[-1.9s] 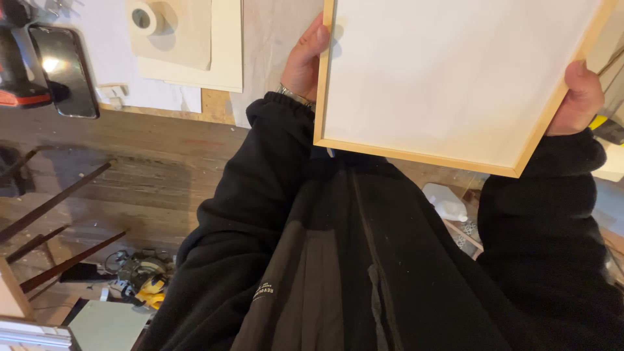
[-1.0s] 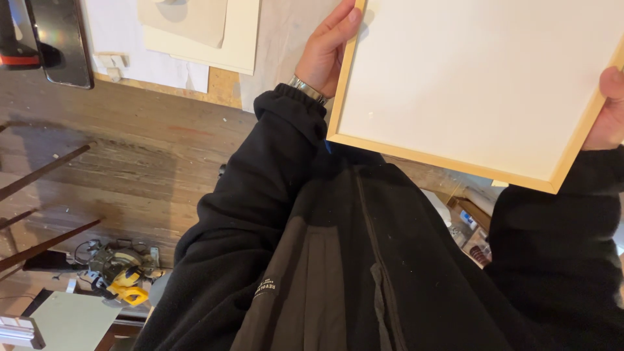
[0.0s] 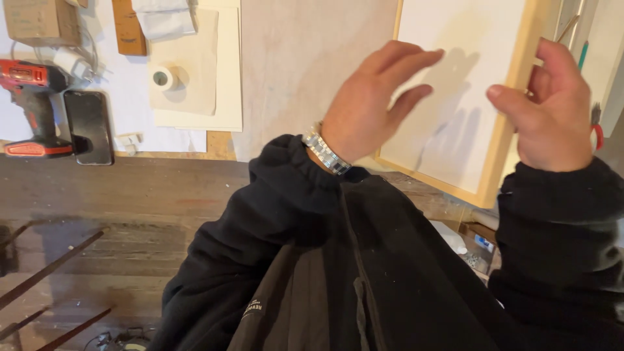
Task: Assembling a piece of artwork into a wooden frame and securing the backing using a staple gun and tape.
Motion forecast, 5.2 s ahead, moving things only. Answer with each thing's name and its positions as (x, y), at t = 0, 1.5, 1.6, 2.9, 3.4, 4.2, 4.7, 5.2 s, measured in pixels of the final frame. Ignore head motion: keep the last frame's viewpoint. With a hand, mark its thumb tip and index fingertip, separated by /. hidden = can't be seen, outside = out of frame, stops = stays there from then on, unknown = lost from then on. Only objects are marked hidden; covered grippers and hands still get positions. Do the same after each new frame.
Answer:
light wooden picture frame: (458, 83) (360, 43) (367, 28) outside (362, 11) (376, 44) (370, 60) (369, 57)
white backing board: (456, 83) (371, 34) (380, 16) hidden hidden (532, 70) (515, 99) (504, 119)
left hand: (430, 89)/(438, 51) (308, 94)/(296, 44) (316, 86)/(305, 27) (330, 53)/outside (321, 59)/(305, 4) (315, 88)/(305, 60) (308, 97)/(298, 76) (305, 92)/(295, 72)
right hand: (495, 93)/(518, 41) outside outside unknown

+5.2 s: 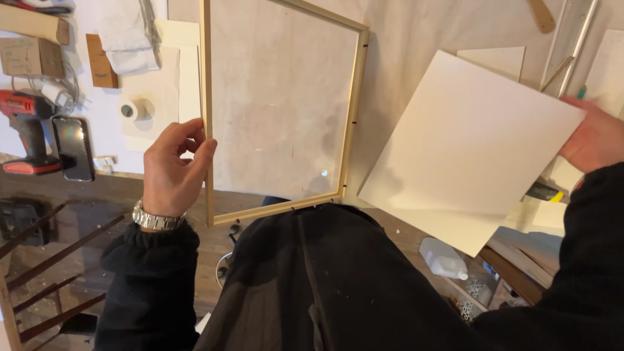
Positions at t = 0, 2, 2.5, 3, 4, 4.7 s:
light wooden picture frame: (283, 105) (268, 97) (260, 106) (265, 126) (256, 138) (261, 147)
white backing board: (470, 151) (386, 182) stops
portrait print in cream mat: hidden hidden hidden (424, 144) (362, 148) (269, 143)
left hand: (211, 143)/(203, 123) (208, 143)/(202, 122) (207, 148)/(198, 126) (220, 151)/(210, 129) (220, 161)/(212, 130) (225, 162)/(214, 131)

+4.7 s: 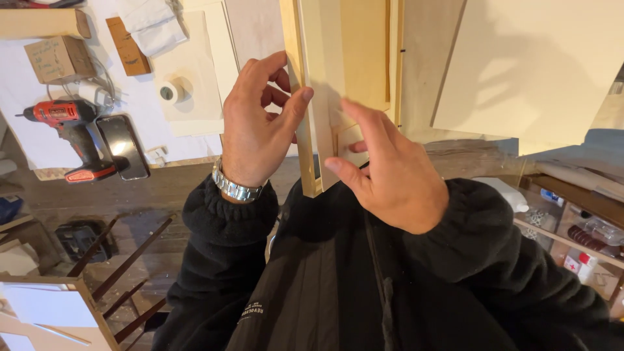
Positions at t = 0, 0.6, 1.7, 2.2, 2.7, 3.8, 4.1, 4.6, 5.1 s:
light wooden picture frame: (346, 63) (351, 60) (335, 48) (336, 47) (342, 42) (350, 47) (332, 58) (326, 58) (307, 61)
white backing board: (527, 63) (527, 63) (544, 52) (534, 53) (522, 53) (355, 40) (334, 56) (323, 54) (313, 49)
portrait print in cream mat: (359, 54) (357, 57) (340, 48) (343, 46) (348, 42) hidden hidden hidden hidden
left hand: (307, 91)/(289, 56) (309, 91)/(290, 56) (278, 86)/(257, 70) (289, 85)/(266, 63) (294, 76)/(273, 50) (315, 70)/(294, 43) (291, 71)/(265, 56) (257, 13)/(237, 21) outside
right hand: (333, 163)/(352, 105) (351, 179)/(339, 166) (587, 69)/outside unknown

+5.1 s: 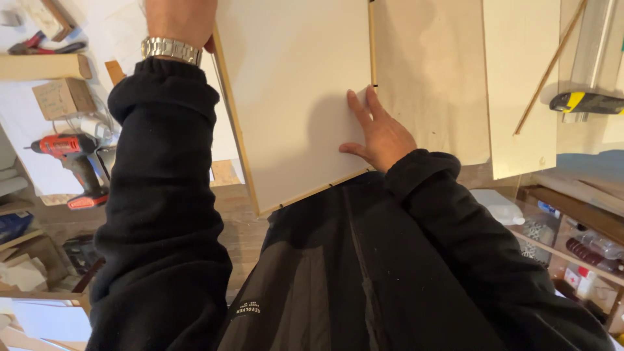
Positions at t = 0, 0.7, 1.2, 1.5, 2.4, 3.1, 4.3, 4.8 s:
light wooden picture frame: (297, 93) (304, 90) (327, 107) (405, 110) (421, 114) (419, 118) (395, 133) (368, 133)
white backing board: (297, 93) (304, 90) (330, 107) hidden hidden hidden hidden hidden
portrait print in cream mat: hidden hidden hidden (393, 105) (416, 126) (411, 132) (393, 130) (366, 133)
left hand: outside/(218, 25) (250, 103)/(230, 91) (318, 173)/(279, 127) (368, 181)/(356, 122) (281, 72)/(311, 38) (280, 69)/(316, 39) (303, 205)/(311, 159) (296, 192)/(303, 154)
right hand: (342, 150)/(351, 91) (342, 143)/(360, 85) (310, 130)/(329, 91) (409, 80)/(429, 31) (533, 137)/(519, 110) (602, 25)/(568, 2) (523, 141)/(497, 125) (462, 191)/(445, 156)

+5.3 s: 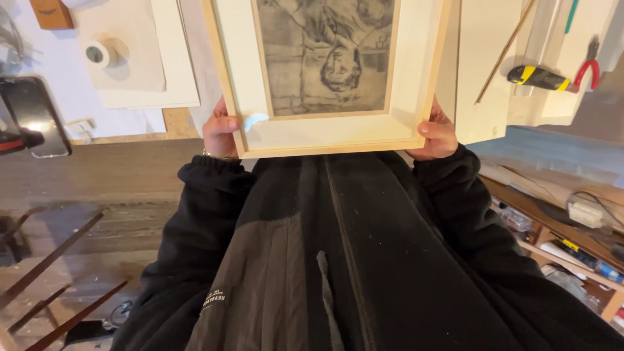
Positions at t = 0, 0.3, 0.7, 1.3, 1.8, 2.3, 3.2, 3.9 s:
light wooden picture frame: (330, 39) (334, 38) (337, 32) (356, 41) (357, 34) (353, 27) outside outside
white backing board: hidden hidden hidden hidden hidden (353, 27) outside outside
portrait print in cream mat: (328, 39) (334, 38) (337, 33) (351, 51) (352, 44) hidden hidden hidden
left hand: (237, 120)/(252, 83) (238, 126)/(250, 86) (239, 137)/(251, 99) (225, 96)/(245, 69) (222, 51)/(233, 33) (202, 32)/(212, 0) (232, 26)/outside (222, 3)/outside
right hand: (420, 128)/(409, 85) (421, 134)/(410, 95) (434, 117)/(422, 82) (459, 75)/(456, 30) (465, 47)/(454, 13) (480, 31)/(474, 9) (379, 26)/outside (372, 21)/outside

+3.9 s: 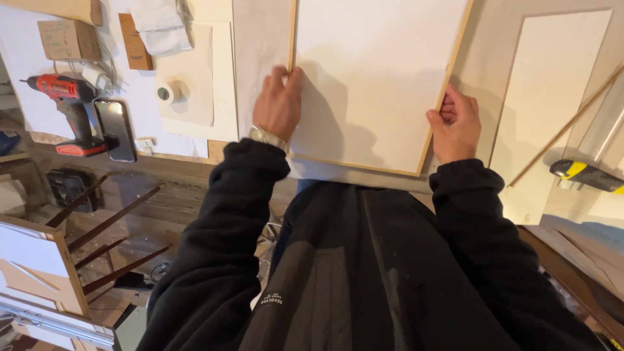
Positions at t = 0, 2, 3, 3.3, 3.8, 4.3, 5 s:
light wooden picture frame: (372, 73) (396, 88) stops
white backing board: (372, 73) (396, 88) stops
yellow and black utility knife: (588, 175) (550, 120) (329, 121) (326, 97) (321, 95) (333, 95) (336, 92)
left hand: (296, 87)/(296, 69) (314, 90)/(302, 67) (311, 96)/(306, 87) (299, 88)/(293, 58) (299, 86)/(290, 59) (303, 78)/(290, 51) (308, 74)/(295, 40)
right hand: (430, 112)/(444, 85) (557, 115)/(561, 93) (329, 136)/(336, 115) (325, 111)/(337, 99) (321, 106)/(330, 95) (334, 97)/(340, 82) (339, 92)/(347, 80)

